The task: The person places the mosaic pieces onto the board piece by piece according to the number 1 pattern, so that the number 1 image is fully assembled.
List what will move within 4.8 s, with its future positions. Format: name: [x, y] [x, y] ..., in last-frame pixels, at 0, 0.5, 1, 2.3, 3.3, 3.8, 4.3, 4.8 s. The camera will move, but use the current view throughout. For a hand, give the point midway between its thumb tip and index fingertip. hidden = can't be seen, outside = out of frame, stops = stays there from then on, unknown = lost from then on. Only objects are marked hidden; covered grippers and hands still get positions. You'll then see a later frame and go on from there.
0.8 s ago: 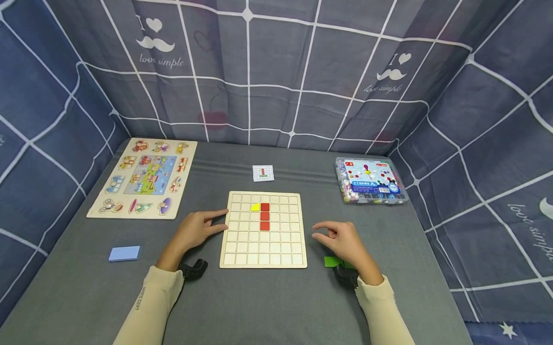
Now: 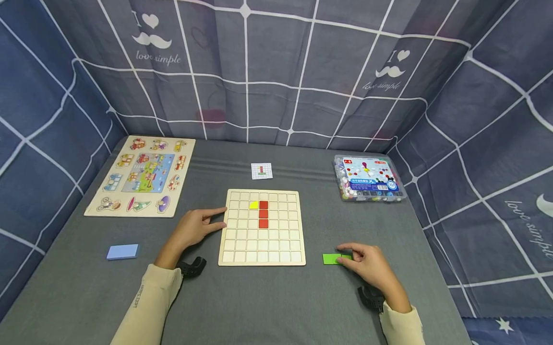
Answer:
green square mosaic tile: [337, 259] [337, 259] [337, 259] [302, 239] [276, 233] [266, 234] [257, 233] [252, 235]
right hand: [336, 258] [337, 262] [338, 264] [301, 244] [274, 238] [264, 238] [255, 237] [251, 238]

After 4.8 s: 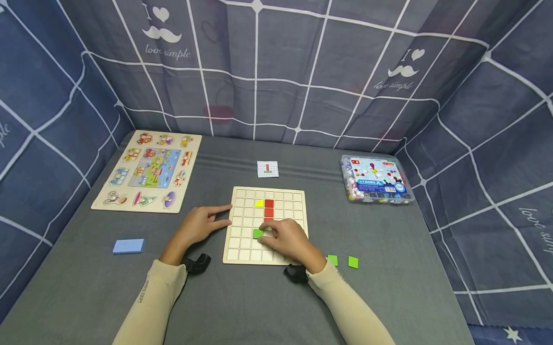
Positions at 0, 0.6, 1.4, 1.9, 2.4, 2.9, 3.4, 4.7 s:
right hand: [256, 237] [254, 235] [257, 235] [272, 234] [287, 236] [310, 241] [334, 253] [349, 264]

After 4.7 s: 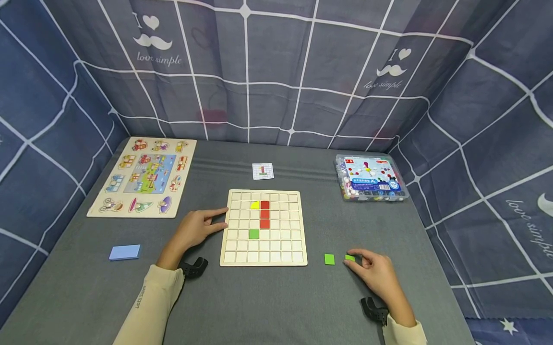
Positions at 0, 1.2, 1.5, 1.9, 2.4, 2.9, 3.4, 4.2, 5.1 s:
green square mosaic tile: [350, 259] [344, 255] [337, 249] [325, 241] [305, 235] [289, 235] [277, 234] [264, 233] [264, 233]
right hand: [346, 262] [339, 259] [332, 253] [319, 245] [299, 240] [282, 240] [270, 239] [256, 238] [258, 237]

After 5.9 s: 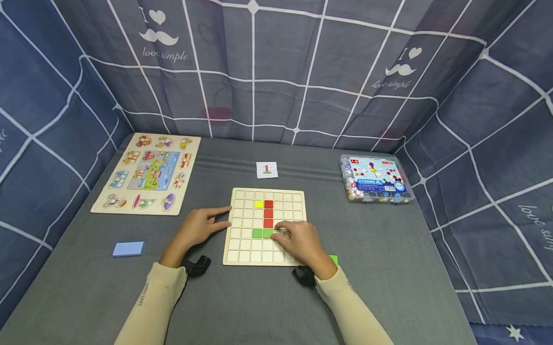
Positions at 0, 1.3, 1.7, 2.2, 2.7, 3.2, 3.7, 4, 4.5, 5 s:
green square mosaic tile: [334, 260] [334, 260] [334, 260] [334, 259] [333, 259] [331, 255] [322, 246] [312, 241] [297, 238] [286, 234]
right hand: [270, 235] [322, 251] [332, 261] [332, 264] [331, 264] [330, 260] [320, 252] [311, 247] [295, 244] [284, 240]

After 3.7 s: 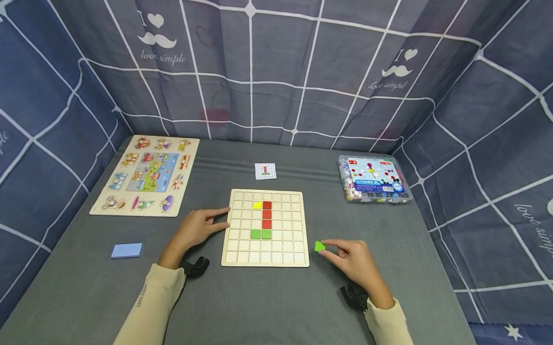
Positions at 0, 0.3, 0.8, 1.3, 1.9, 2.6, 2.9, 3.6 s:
green square mosaic tile: [320, 246] [310, 241] [295, 239] [283, 235] [277, 234] stops
right hand: [318, 252] [308, 247] [293, 244] [282, 240] [274, 239] stops

